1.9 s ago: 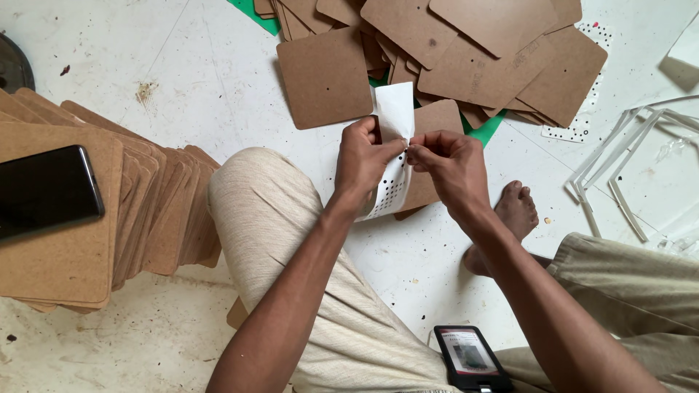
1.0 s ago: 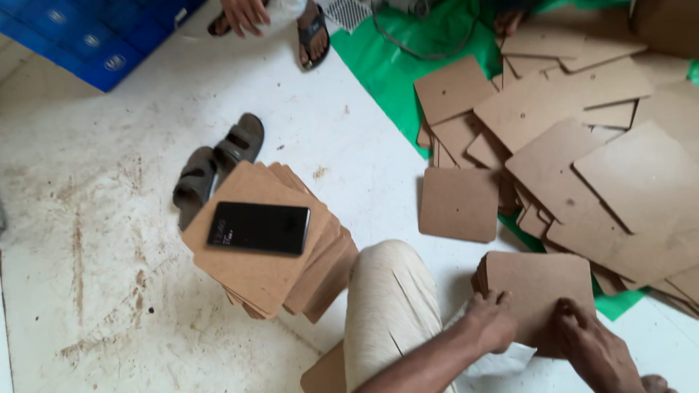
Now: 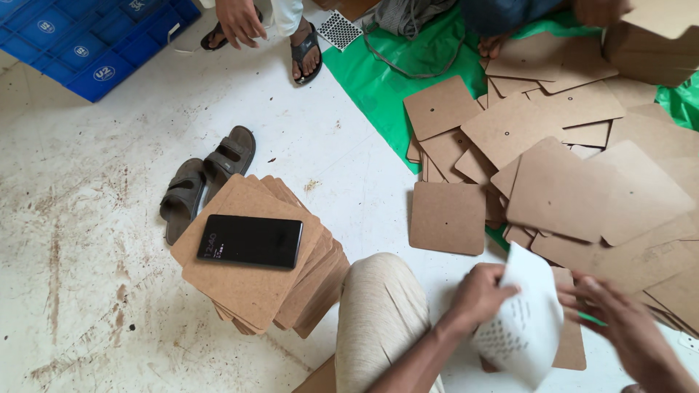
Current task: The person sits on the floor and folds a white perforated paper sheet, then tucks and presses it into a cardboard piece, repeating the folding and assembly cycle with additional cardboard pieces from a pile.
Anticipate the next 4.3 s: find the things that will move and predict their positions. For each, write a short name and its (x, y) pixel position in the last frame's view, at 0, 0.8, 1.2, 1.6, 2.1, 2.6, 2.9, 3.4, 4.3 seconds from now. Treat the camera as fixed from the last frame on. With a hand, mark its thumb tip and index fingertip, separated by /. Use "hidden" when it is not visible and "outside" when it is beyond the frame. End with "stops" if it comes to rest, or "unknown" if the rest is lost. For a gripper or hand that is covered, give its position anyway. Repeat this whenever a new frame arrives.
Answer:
white sheet with black dots: (524, 317) (520, 273) (513, 289) (515, 294) (497, 330) (479, 366) (486, 367) (508, 289) (501, 281)
brown square board: (566, 333) (566, 333) (566, 333) (566, 333) (522, 296) (517, 298) (517, 301) (562, 247) (445, 217)
left hand: (519, 293)/(517, 290) (516, 281)/(519, 276) (522, 283)/(518, 281) (525, 289)/(521, 291) (494, 336)/(495, 327) (488, 341)/(497, 332) (484, 337)/(494, 334) (496, 272)/(499, 268) (501, 277)/(501, 267)
right hand: (581, 283)/(571, 278) (525, 291)/(529, 284) (529, 290)/(532, 287) (533, 283)/(525, 285) (534, 308)/(543, 289) (542, 335)/(536, 319) (553, 313)/(568, 304) (591, 279)/(602, 274) (512, 282)/(516, 278)

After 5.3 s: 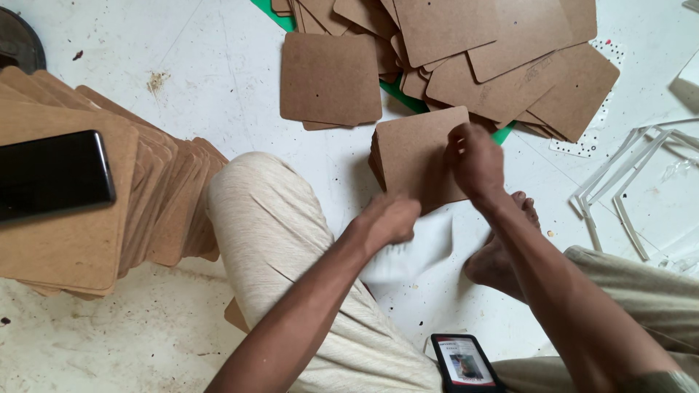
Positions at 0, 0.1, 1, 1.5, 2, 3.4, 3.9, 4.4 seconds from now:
white sheet with black dots: (413, 249) (413, 240) (419, 136) (412, 125) (412, 142) (431, 174) (417, 129) (412, 143)
brown square board: (423, 156) (422, 152) (469, 31) (494, 18) (494, 18) hidden hidden hidden
brown square board: hidden hidden (450, 169) (450, 169) (450, 169) (483, 40) (515, 41) (515, 41)
left hand: (399, 221)/(398, 227) (399, 209)/(401, 210) (392, 126)/(400, 123) (414, 136)/(408, 125) (415, 144)/(409, 129) (421, 153)/(428, 152) (420, 143)/(416, 132) (425, 145)/(418, 135)
right hand: (452, 142)/(452, 135) (445, 157)/(442, 145) (507, 97)/(525, 85) (423, 140)/(427, 137) (438, 135)/(433, 137) (512, 101)/(521, 94) (430, 154)/(432, 149) (430, 153)/(426, 150)

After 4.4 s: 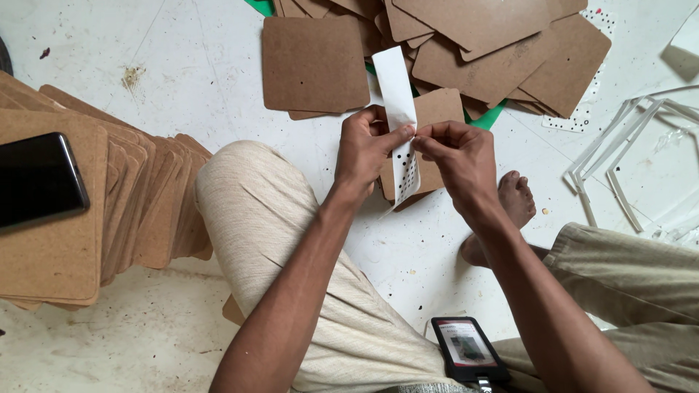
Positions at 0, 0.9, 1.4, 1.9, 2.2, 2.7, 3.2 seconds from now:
white sheet with black dots: (400, 129) (347, 200) (407, 220) (416, 204) (415, 215) (393, 201) (364, 193)
brown square board: (428, 136) (417, 137) (415, 143) (414, 141) (413, 138) (414, 133) (417, 138)
left hand: (413, 130)/(405, 120) (389, 197)/(392, 191) (384, 196)/(389, 191) (389, 191)/(391, 184) (401, 193)/(407, 190) (402, 189)/(406, 188) (414, 191)/(417, 165)
right hand: (417, 138)/(414, 136) (438, 149)/(432, 133) (433, 136)/(436, 125) (425, 140)/(439, 137) (426, 142)/(437, 138) (428, 139)/(435, 141) (450, 137)/(470, 131)

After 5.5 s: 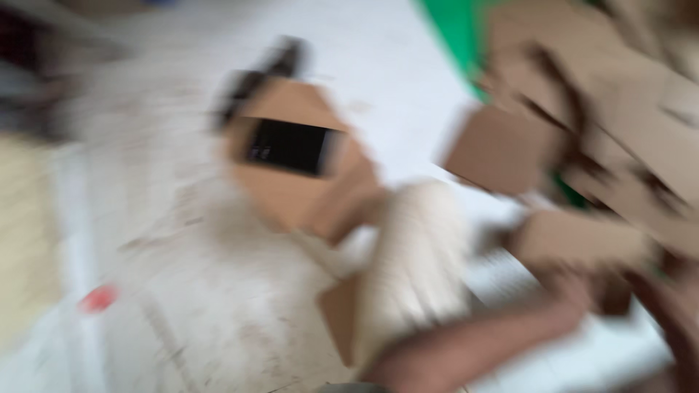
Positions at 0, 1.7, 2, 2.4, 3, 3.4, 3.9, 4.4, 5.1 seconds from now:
white sheet with black dots: (502, 284) hidden hidden hidden (527, 318) (565, 291) (606, 276) (615, 280) (608, 287)
brown square board: hidden hidden hidden hidden (564, 245) (583, 254) stops

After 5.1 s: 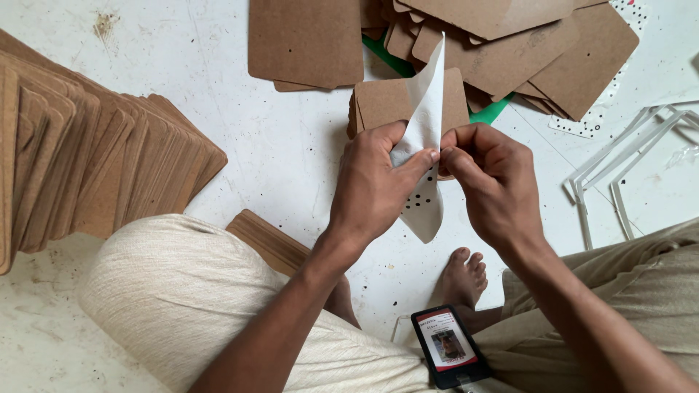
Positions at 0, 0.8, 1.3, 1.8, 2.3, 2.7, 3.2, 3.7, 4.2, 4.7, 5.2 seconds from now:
white sheet with black dots: (425, 142) (338, 85) (347, 80) (342, 87) (356, 74) (352, 70) (334, 57) (322, 69) (344, 83) (346, 70) (344, 93)
brown square board: (402, 112) (422, 126) (422, 130) (433, 128) (424, 68) outside outside outside outside outside hidden
brown square board: hidden hidden hidden hidden (361, 151) (361, 151) (361, 151) (398, 144) (443, 64) outside outside
left hand: (435, 152)/(425, 156) (324, 115)/(330, 110) (327, 107)/(332, 104) (335, 86)/(333, 72) (357, 76)/(358, 68) (367, 86)/(367, 82) (339, 72)/(335, 58) (323, 51)/(315, 35) (337, 81)/(341, 51) (360, 86)/(359, 65) (369, 83)/(361, 75)
right hand: (447, 148)/(439, 149) (429, 134)/(427, 122) (429, 147)/(420, 131) (457, 123)/(485, 109) (412, 87)/(416, 72) (382, 88)/(381, 82) (414, 93)/(412, 96) (427, 149)/(424, 129) (497, 66)/(506, 56) (375, 98)/(376, 86) (380, 88)/(372, 91)

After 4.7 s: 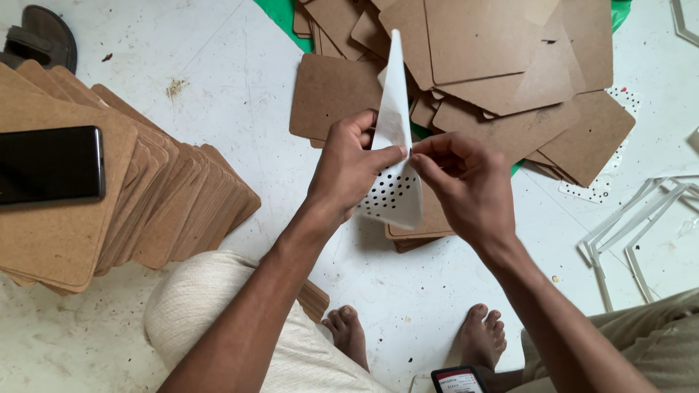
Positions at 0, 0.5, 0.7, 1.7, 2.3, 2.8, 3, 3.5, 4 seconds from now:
white sheet with black dots: (393, 136) (390, 153) (394, 151) (372, 140) (395, 139) (393, 141) (396, 137) (366, 127) (367, 128)
brown square board: (429, 205) (429, 205) (429, 205) (428, 192) (482, 76) stops
brown square board: hidden hidden hidden hidden (433, 208) (433, 208) (433, 208) (424, 191) (427, 189)
left hand: (404, 149)/(403, 133) (412, 148)/(405, 140) (413, 151)/(404, 145) (365, 124)/(360, 110) (392, 138)/(390, 108) (408, 148)/(402, 117) (413, 147)/(407, 115) (356, 128)/(352, 100) (355, 117)/(355, 77)
right hand: (416, 158)/(416, 149) (420, 151)/(413, 153) (423, 152)/(414, 156) (456, 201)/(455, 190) (476, 128)/(481, 117) (421, 158)/(418, 154) (424, 153)/(420, 152) (431, 173)/(433, 168) (445, 206)/(444, 199)

